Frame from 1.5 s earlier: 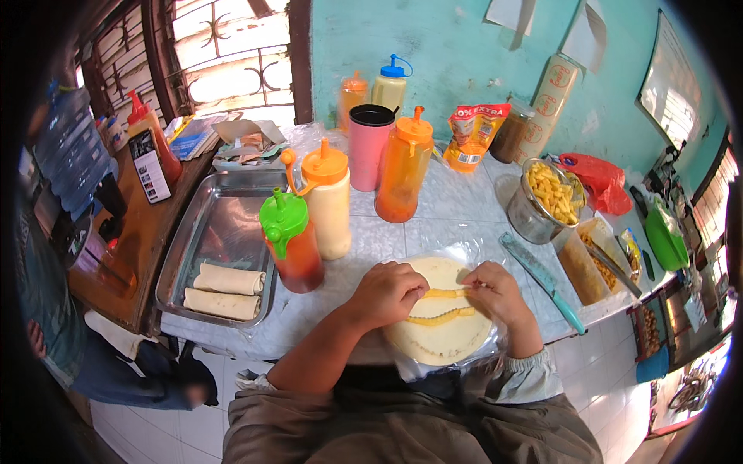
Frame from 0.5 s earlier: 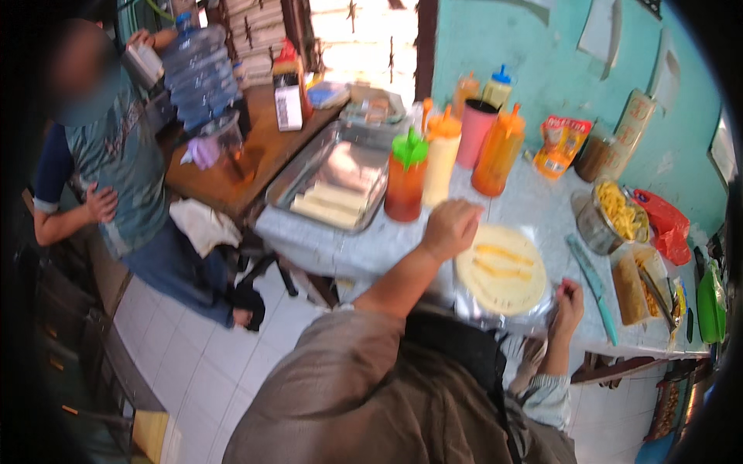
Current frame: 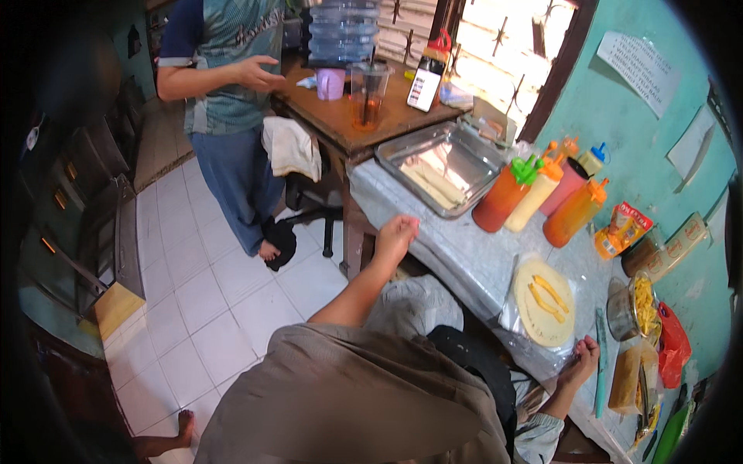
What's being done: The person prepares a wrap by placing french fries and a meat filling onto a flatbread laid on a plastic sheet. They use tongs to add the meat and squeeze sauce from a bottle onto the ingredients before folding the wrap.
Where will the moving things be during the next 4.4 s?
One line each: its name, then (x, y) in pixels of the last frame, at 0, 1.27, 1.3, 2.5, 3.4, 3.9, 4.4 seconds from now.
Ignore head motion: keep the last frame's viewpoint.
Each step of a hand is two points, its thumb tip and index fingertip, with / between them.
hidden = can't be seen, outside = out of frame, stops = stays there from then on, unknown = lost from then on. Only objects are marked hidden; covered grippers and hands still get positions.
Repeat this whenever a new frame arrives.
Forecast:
pink tumbler with black lid: (564, 186) (564, 186) (564, 186) (564, 186) (568, 187) (569, 210) (586, 229)
left hand: (418, 226)/(420, 224) (421, 235)/(413, 236) (423, 236)/(414, 238) (560, 233)/(557, 198) (565, 209)/(545, 168) (565, 234)/(551, 184) (577, 256)/(569, 193)
right hand: (583, 344)/(587, 338) (571, 352)/(575, 346) (570, 353)/(574, 346) (560, 361)/(565, 354) (559, 362)/(565, 355) (562, 358)/(565, 353) (564, 356)/(566, 351)

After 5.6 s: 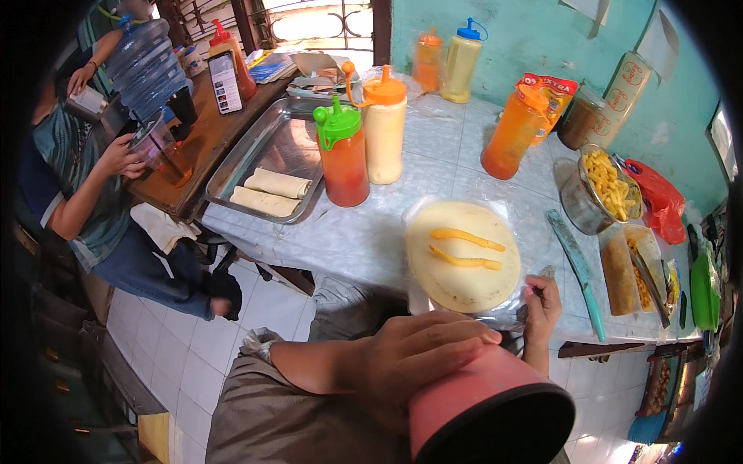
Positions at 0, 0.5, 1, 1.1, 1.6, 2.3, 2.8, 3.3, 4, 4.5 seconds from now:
pink tumbler with black lid: (488, 406) (495, 404) (480, 388) (478, 384) (476, 370) (466, 328) (473, 135) (441, 118) (449, 113) (449, 113)
left hand: (451, 415)/(483, 341) (449, 412)/(476, 335) (432, 376)/(450, 302) (432, 370)/(447, 298) (424, 364)/(439, 279) (429, 346)/(428, 240) (472, 171)/(441, 104) (439, 142)/(411, 103) (357, 235)/(360, 224) (361, 237)/(362, 229)
right hand: (528, 292)/(530, 283) (526, 292)/(528, 283) (525, 294)/(527, 286) (525, 294)/(527, 286) (525, 296)/(527, 287) (522, 297)/(526, 289) (517, 296)/(522, 288) (513, 299)/(521, 287) (647, 295)/(650, 286) (669, 301)/(669, 296)

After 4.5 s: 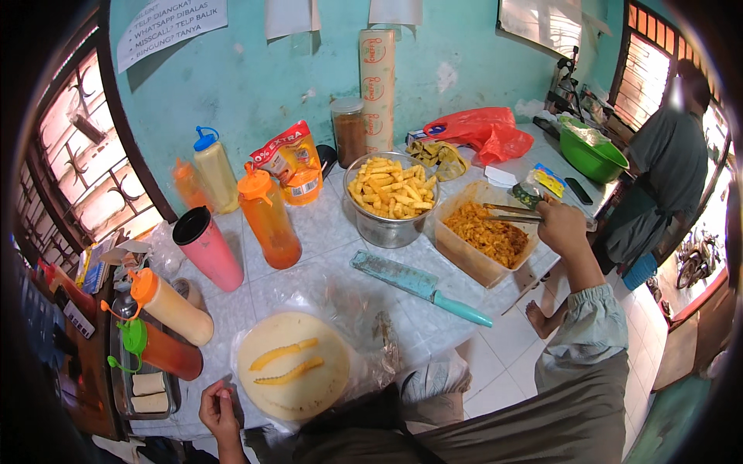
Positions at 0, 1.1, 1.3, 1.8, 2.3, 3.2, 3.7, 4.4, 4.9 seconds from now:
metal tongs: (525, 215) (530, 211) (529, 210) (338, 330) (335, 333) (345, 322) (323, 336) (547, 225) (523, 213)
clump of orange shredded meat: hidden hidden hidden (277, 358) (271, 367) (278, 370) (272, 372) stops
left hand: (223, 392)/(220, 385) (228, 392)/(228, 386) (234, 391)/(232, 384) (239, 392)/(234, 385) (237, 395)/(233, 390) (238, 396)/(234, 389) (231, 398)/(231, 392) (222, 393)/(223, 389) (221, 393)/(222, 389)
right hand: (545, 221)/(543, 215) (550, 214)/(546, 211) (548, 222)/(543, 213) (367, 323)/(359, 320) (364, 329)/(350, 322) (375, 313)/(365, 310) (360, 328)/(352, 322) (559, 229)/(558, 221) (541, 219)/(541, 214)

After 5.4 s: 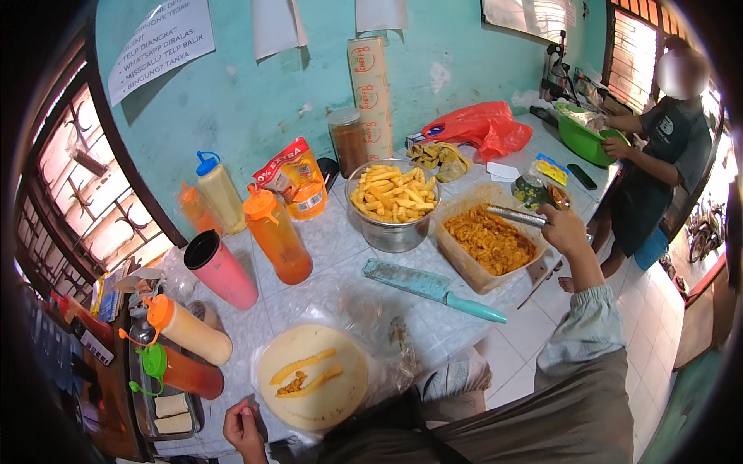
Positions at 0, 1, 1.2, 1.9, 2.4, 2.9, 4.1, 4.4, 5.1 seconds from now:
metal tongs: (529, 218) (514, 231) (522, 222) (523, 226) (527, 236) (539, 223) (429, 268) (338, 327) (322, 342)
clump of orange shredded meat: hidden hidden hidden hidden hidden hidden (380, 290) (300, 363) (293, 376)
left hand: (243, 408)/(243, 405) (244, 407)/(244, 404) (243, 409)/(244, 405) (244, 409)/(245, 404) (246, 409)/(246, 404) (248, 409)/(249, 404) (259, 406)/(256, 399) (259, 407)/(256, 401) (263, 413)/(257, 405)
right hand: (548, 226)/(541, 213) (532, 232)/(530, 227) (542, 225)/(538, 220) (543, 229)/(540, 224) (548, 236)/(543, 232) (565, 230)/(563, 225) (465, 264)/(456, 252) (365, 306)/(352, 305) (341, 323)/(315, 320)

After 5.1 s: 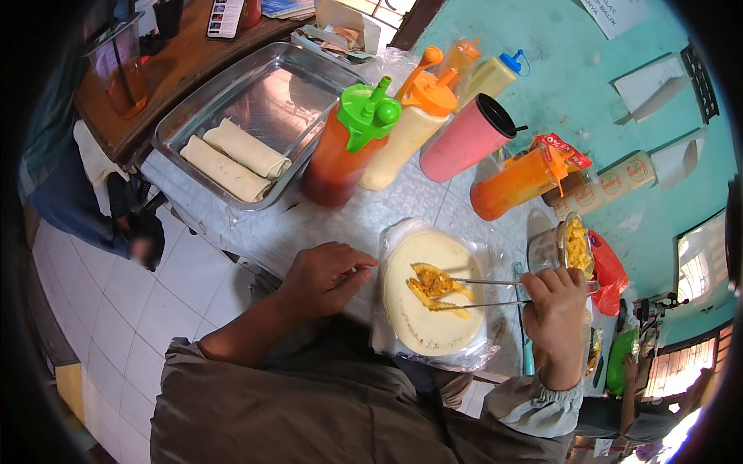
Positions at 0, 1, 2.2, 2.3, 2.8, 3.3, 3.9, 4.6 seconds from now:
metal tongs: (502, 293) (495, 301) (502, 313) (499, 311) (540, 320) (577, 369) (584, 362) (568, 364)
left hand: (364, 276)/(370, 264) (424, 307)/(455, 254) (423, 301)/(453, 249) (423, 302)/(451, 248) (412, 306)/(436, 249) (382, 243)/(381, 193) (367, 216)/(374, 191) (370, 217)/(374, 201)
right hand: (534, 302)/(529, 281) (534, 315)/(524, 284) (538, 333)/(536, 304) (534, 331)/(532, 301) (555, 352)/(562, 328) (584, 388)/(586, 378) (586, 379)/(587, 371) (576, 380)/(576, 377)

